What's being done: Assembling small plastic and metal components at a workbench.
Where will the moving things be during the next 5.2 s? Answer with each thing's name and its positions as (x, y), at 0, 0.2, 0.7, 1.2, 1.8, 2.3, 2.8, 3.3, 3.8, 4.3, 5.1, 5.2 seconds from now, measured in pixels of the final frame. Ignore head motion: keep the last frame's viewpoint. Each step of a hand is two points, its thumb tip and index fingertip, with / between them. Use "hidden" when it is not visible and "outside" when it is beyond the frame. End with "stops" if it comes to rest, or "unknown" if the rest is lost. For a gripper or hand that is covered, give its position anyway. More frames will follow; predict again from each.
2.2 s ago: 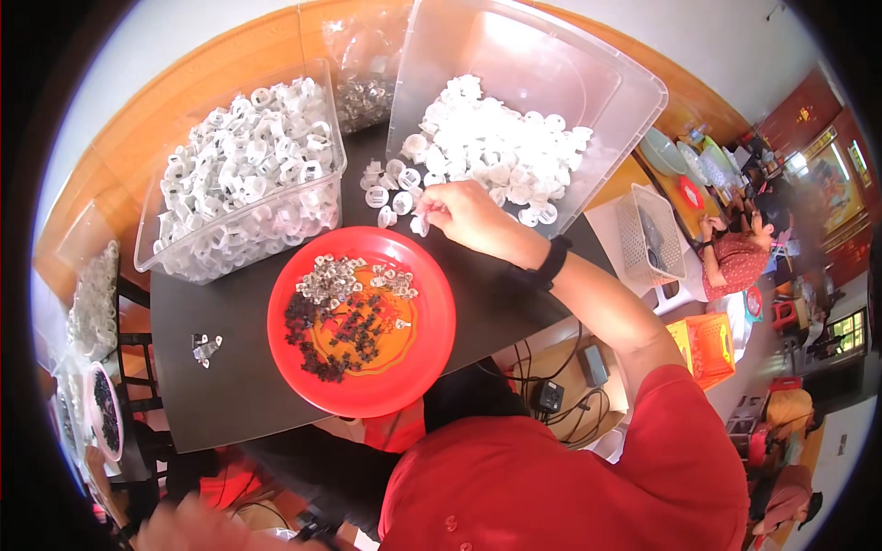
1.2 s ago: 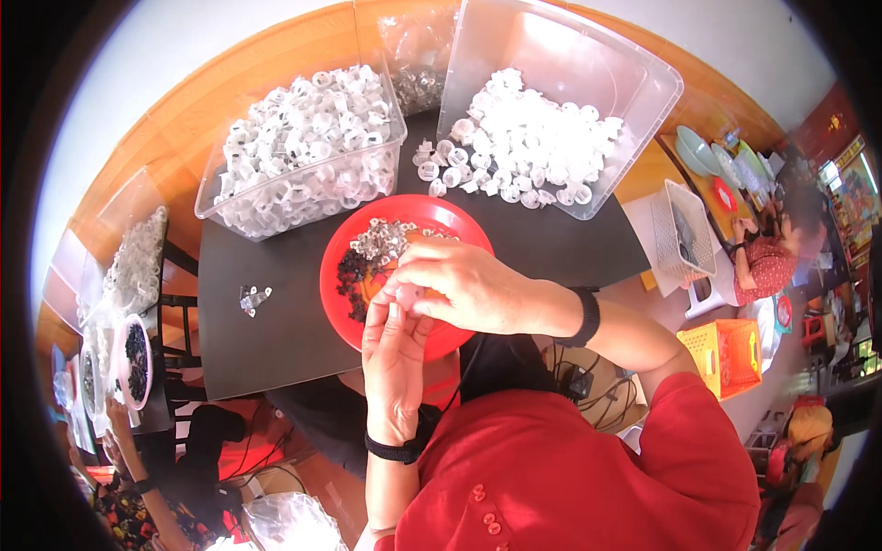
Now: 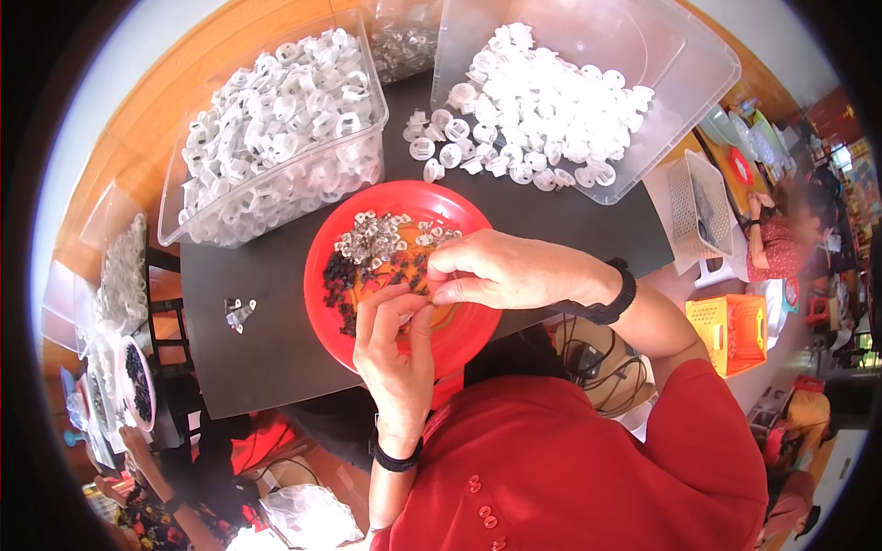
white round plastic cap: hidden hidden hidden (413, 297) (407, 291) (411, 290) (391, 300) (333, 324) (343, 320) (375, 322) (402, 314) (403, 310)
small silver metal clip: (430, 299) (434, 301) (410, 284) (407, 290) (408, 291) (409, 291) (392, 300) hidden hidden hidden hidden hidden
left hand: (424, 311)/(419, 305) (429, 311)/(424, 306) (399, 302)/(404, 292) (393, 303)/(402, 279) (392, 300)/(401, 265) (399, 300)/(399, 259) (383, 309)/(388, 270) (322, 333)/(316, 293) (334, 325)/(331, 289) (387, 308)/(395, 297) (381, 299)/(397, 294) (380, 298)/(397, 290)
right hand: (441, 301)/(448, 295) (440, 301)/(445, 291) (431, 294)/(437, 283) (429, 291)/(431, 287) (435, 310)/(414, 294) (424, 287)/(419, 280) (415, 296)/(412, 287) (428, 308)/(404, 302) (436, 287)/(433, 280) (428, 301)/(433, 289) (418, 308)/(411, 297) (415, 299)/(414, 290)

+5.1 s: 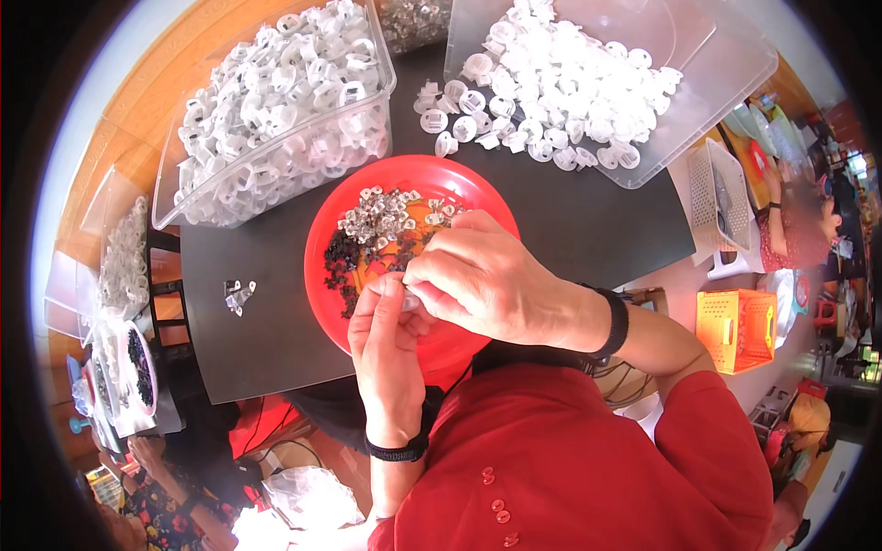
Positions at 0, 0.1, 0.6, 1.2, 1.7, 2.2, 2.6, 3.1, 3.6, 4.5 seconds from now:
white round plastic cap: (409, 299) (410, 294) (410, 276) (406, 266) (399, 231) hidden hidden hidden hidden hidden
white round plastic cap: (445, 143) (445, 143) (445, 143) (445, 143) (445, 143) (445, 143) (445, 143) (442, 147) (446, 184) (363, 306)
left hand: (386, 282)/(405, 277) (385, 281)/(405, 273) (384, 285)/(405, 248) (402, 282)/(401, 246) (389, 328)/(352, 259) (326, 444)/(301, 421) (355, 430)/(335, 410) (352, 456)/(329, 440) (324, 480)/(301, 470) (336, 314)/(345, 280)
right hand: (427, 292)/(419, 281) (424, 283)/(423, 274) (429, 283)/(423, 271) (426, 280)/(420, 264) (408, 230)/(423, 219) (282, 93)/(289, 86) (489, 127)/(485, 123) (448, 139)/(453, 145) (461, 174)/(456, 172) (443, 279)/(432, 271)

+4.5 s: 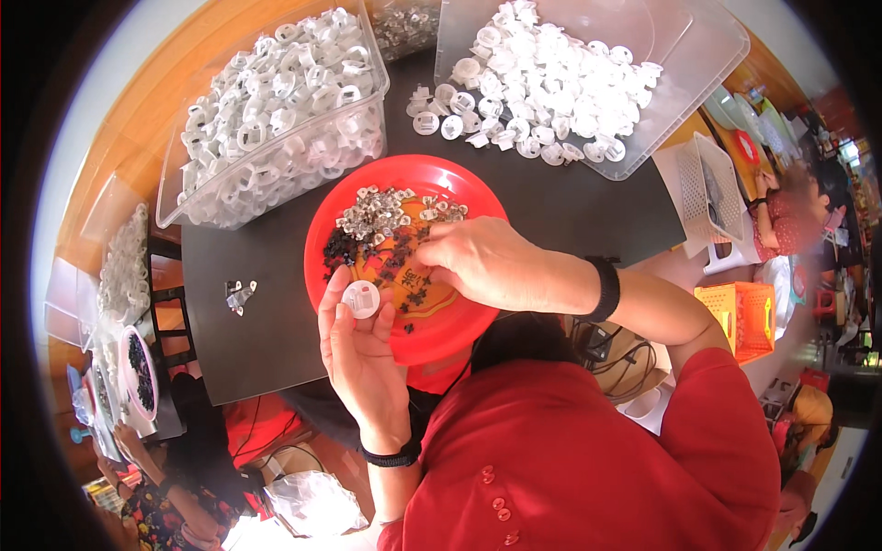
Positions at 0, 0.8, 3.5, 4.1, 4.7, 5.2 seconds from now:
white round plastic cap: (361, 299) (370, 308) hidden (421, 330) (394, 310) (420, 321)
small silver metal clip: hidden hidden (517, 308) (443, 281) (417, 255) (446, 272)
left hand: (335, 306)/(344, 274) (352, 298)/(361, 276) unknown
right hand: (438, 272)/(428, 265) (457, 218)/(452, 212) (524, 299)/(525, 295) (465, 273)/(470, 265) (449, 239)/(453, 229) (457, 273)/(463, 266)

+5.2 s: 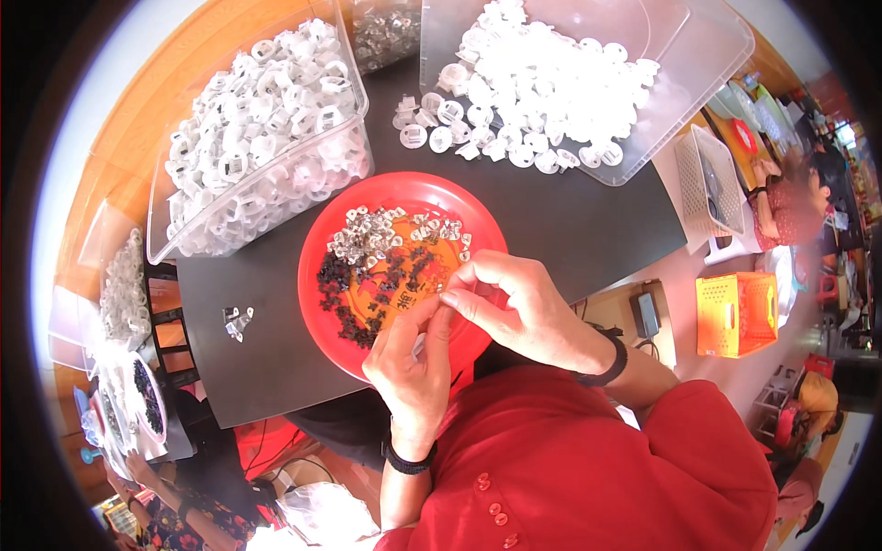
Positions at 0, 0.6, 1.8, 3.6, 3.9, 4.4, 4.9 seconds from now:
white round plastic cap: (418, 344) (410, 339) (415, 292) (330, 302) (355, 305) (404, 305) (411, 308)
left hand: (439, 311)/(431, 302) (431, 303)/(426, 300) (400, 301)/(394, 269) (322, 318)/(308, 275) (341, 313)/(339, 280) (385, 301)/(400, 285) (386, 299)/(403, 290)
right hand: (452, 298)/(458, 289) (453, 294)/(460, 285) (440, 306)/(435, 299) (437, 281)/(439, 274) (437, 295)/(437, 295) (426, 292)/(425, 279) (430, 299)/(414, 290)

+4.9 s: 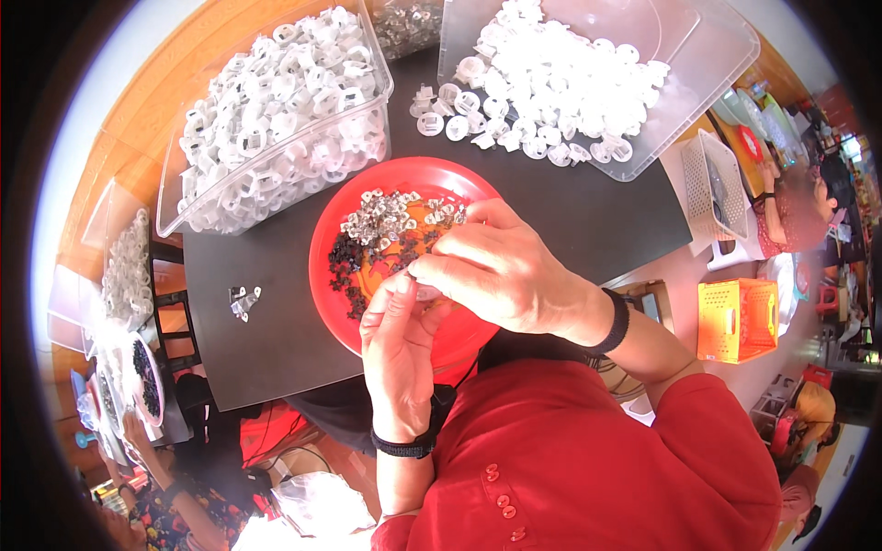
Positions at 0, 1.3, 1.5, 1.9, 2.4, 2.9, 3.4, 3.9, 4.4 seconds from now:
white round plastic cap: (425, 289) (414, 273) (412, 271) (413, 266) (408, 270) (430, 257) hidden hidden hidden
white round plastic cap: (430, 124) (430, 124) (430, 124) (430, 124) (430, 124) (430, 124) (430, 124) (430, 124) (435, 213)
left hand: (400, 279)/(417, 271) (405, 281)/(415, 268) (385, 272)/(402, 241) (393, 277)/(406, 242) (401, 285)/(401, 253) (420, 283)/(418, 246) (399, 277)/(414, 256) (401, 274)/(411, 257) (402, 267)/(409, 239)
right hand: (444, 280)/(429, 269) (442, 270)/(446, 262) (440, 273)/(443, 262) (437, 277)/(443, 269) (428, 282)/(429, 271) (444, 257)/(445, 246) (411, 58)/(417, 57) (437, 115)/(440, 111) (439, 196)/(431, 202)

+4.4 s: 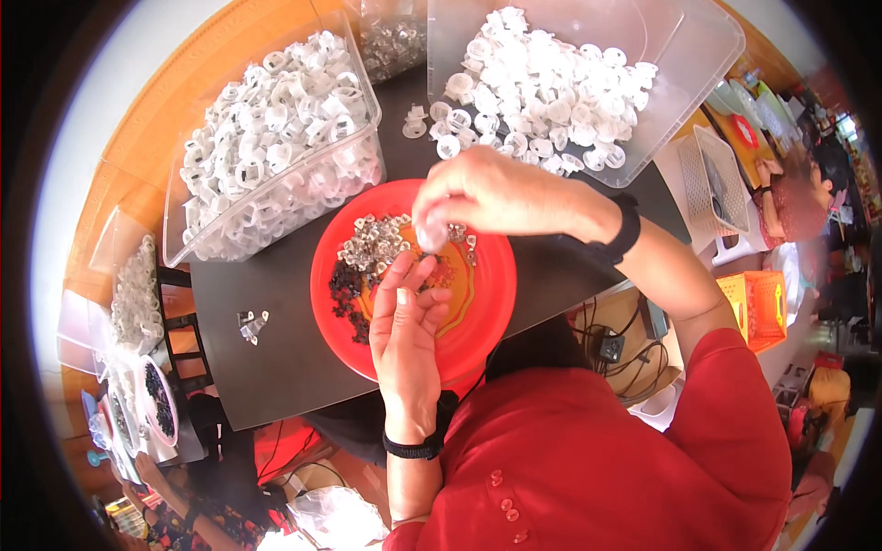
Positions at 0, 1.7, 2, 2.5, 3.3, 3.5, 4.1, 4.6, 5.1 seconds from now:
white round plastic cap: (431, 234) hidden hidden (446, 297) (437, 314) (440, 315) (440, 310) (423, 290) (419, 289)
small silver metal clip: hidden (435, 284) (431, 284) (441, 281) hidden hidden (434, 300) (422, 288) (413, 289)
left hand: (403, 288)/(409, 260) (435, 298)/(435, 296) (429, 296)/(432, 298) (414, 297)/(429, 270) (396, 288)/(438, 290) (399, 287)/(441, 291) (395, 283)/(429, 277) (412, 295)/(404, 259) (413, 294)/(406, 260)
right hand: (434, 217)/(427, 222) (450, 285)/(450, 280) (451, 289)/(454, 277) (455, 274)/(461, 266) (463, 307)/(454, 300) (464, 310)/(453, 303) (456, 290)/(453, 279) (439, 277)/(435, 280) (440, 281)/(434, 278)

